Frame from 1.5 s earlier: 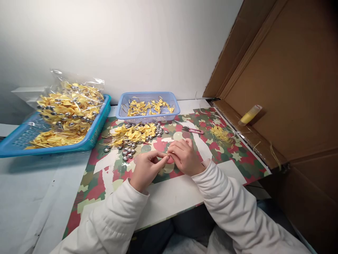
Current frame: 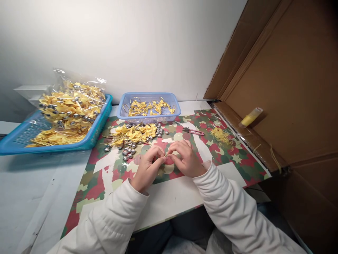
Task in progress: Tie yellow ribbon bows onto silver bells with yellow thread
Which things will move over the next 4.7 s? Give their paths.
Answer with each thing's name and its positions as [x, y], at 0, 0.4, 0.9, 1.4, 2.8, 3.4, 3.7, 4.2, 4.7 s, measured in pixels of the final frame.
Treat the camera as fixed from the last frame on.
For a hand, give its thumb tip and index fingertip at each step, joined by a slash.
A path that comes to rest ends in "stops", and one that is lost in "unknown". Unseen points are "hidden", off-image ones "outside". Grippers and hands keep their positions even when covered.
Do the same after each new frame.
left hand: [165, 155]/[162, 163] [166, 159]/[164, 166] [164, 156]/[161, 162] [165, 159]/[161, 164] [164, 154]/[156, 164] [156, 148]/[153, 159] [160, 150]/[156, 161] [163, 152]/[158, 162] [156, 148]/[152, 159]
right hand: [170, 154]/[169, 157] [169, 154]/[169, 158] [170, 153]/[172, 158] [169, 154]/[170, 159] [169, 153]/[171, 157] [170, 155]/[173, 159] [170, 154]/[168, 154] [171, 156]/[172, 159] [176, 155]/[176, 158]

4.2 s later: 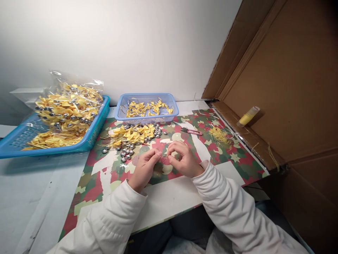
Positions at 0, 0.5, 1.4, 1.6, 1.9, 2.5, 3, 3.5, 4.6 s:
red-handled thread snips: [192, 132] [192, 132] [192, 132] [192, 132] [192, 132] [173, 140] [165, 149] [166, 150] [184, 138]
needle with yellow thread: [165, 155] [163, 153] [166, 157] [170, 152] [165, 155] [160, 152] [160, 152] [160, 152] [176, 178]
left hand: [161, 152]/[156, 163] [154, 149]/[150, 160] [165, 156]/[161, 167] [164, 155]/[162, 165] [163, 153]/[163, 163] [157, 150]/[158, 160] [157, 151]/[158, 161] [158, 151]/[159, 161] [186, 211]/[184, 222]
right hand: [169, 156]/[170, 159] [174, 155]/[175, 158] [170, 155]/[170, 158] [178, 148]/[176, 151] [186, 138]/[188, 134] [176, 137]/[173, 142] [167, 149]/[172, 159] [167, 149]/[175, 159] [166, 146]/[168, 152]

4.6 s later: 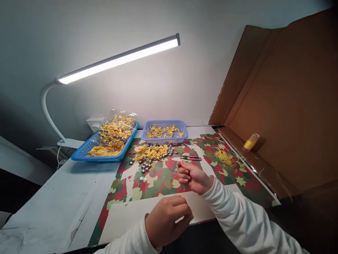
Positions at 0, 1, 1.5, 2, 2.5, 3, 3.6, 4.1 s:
needle with yellow thread: [184, 187] [174, 165] [176, 159] [177, 157] [177, 157] [174, 164] [176, 168] [177, 163]
yellow ribbon bow: hidden hidden hidden hidden [164, 151] [171, 164] [175, 168] [176, 161]
left hand: [190, 213]/[189, 223] [161, 153]/[160, 153] [164, 150]/[163, 154] [163, 159]/[166, 156] [164, 156]/[167, 156] [173, 164]/[171, 160] [175, 166]/[173, 165] [174, 164]/[174, 164]
right hand: [177, 161]/[178, 166] [172, 164]/[177, 167] [176, 158]/[177, 161] [178, 156]/[179, 159] [178, 157]/[178, 160] [174, 164]/[174, 166] [177, 169]/[179, 171] [176, 162]/[176, 164]

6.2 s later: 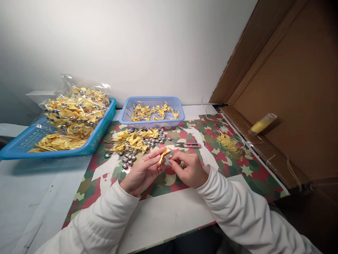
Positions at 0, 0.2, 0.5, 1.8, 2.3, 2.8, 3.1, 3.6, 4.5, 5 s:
needle with yellow thread: [168, 160] [169, 160] [168, 159] [168, 161] [168, 161] [168, 159] [170, 160] [168, 161] [194, 153] [183, 151]
yellow ribbon bow: [164, 155] [164, 155] [164, 154] [165, 156] [165, 157] [167, 157] [169, 159] [169, 164] [162, 163] [162, 163]
left hand: [162, 156]/[167, 148] [162, 156]/[166, 148] [162, 155]/[166, 148] [165, 159]/[168, 149] [168, 161]/[169, 152] [167, 160]/[166, 150] [170, 163]/[170, 152] [172, 163]/[173, 153] [153, 156]/[159, 147] [146, 148]/[145, 149]
right hand: [172, 161]/[172, 168] [172, 161]/[172, 168] [172, 161]/[172, 168] [173, 162]/[172, 168] [170, 162]/[170, 167] [169, 159]/[165, 159] [169, 159]/[164, 161] [172, 157]/[167, 162] [200, 132]/[198, 134] [187, 139]/[188, 138]

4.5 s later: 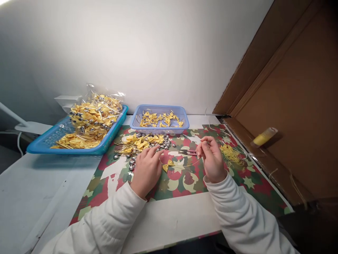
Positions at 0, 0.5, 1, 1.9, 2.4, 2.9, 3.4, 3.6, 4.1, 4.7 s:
needle with yellow thread: [198, 159] [187, 157] [186, 156] [170, 164] [170, 165] [169, 165] [172, 162] [174, 163] [180, 162] [178, 160]
yellow ribbon bow: [168, 166] [168, 166] [168, 166] [168, 166] [168, 166] [168, 166] [169, 165] [169, 164] [170, 163] [176, 163]
small silver bell: hidden hidden hidden [164, 154] [167, 158] [169, 160] [171, 165] [174, 168] [183, 176] [182, 177]
left hand: [158, 160]/[164, 152] [152, 152]/[150, 153] [151, 152]/[150, 151] [165, 151]/[165, 149] [170, 154]/[170, 156] [169, 155]/[172, 158] [172, 162]/[172, 163] [171, 162]/[174, 163] [168, 165]/[166, 167] [175, 164]/[171, 172]
right hand: [204, 140]/[202, 142] [192, 146]/[192, 145] [188, 147]/[189, 148] [171, 165]/[173, 166] [170, 168]/[169, 170] [170, 167]/[170, 170] [173, 163]/[170, 161] [172, 164]/[171, 167] [183, 156]/[181, 164] [179, 156]/[178, 165]

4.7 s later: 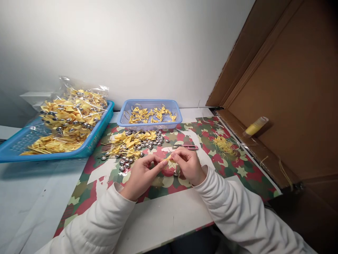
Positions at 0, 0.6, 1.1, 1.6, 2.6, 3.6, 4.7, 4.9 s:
needle with yellow thread: [172, 157] [171, 163] [170, 163] [170, 163] [168, 163] [162, 159] [189, 150] [170, 167]
small silver bell: [176, 174] [176, 173] [176, 173] [176, 173] hidden [175, 173] [169, 163] [166, 163]
right hand: [172, 153]/[171, 162] [171, 162]/[178, 170] [171, 162]/[178, 169] [170, 164]/[177, 170] [169, 164]/[177, 171] [167, 159]/[167, 160] [193, 139]/[194, 139] [168, 165]/[167, 162]

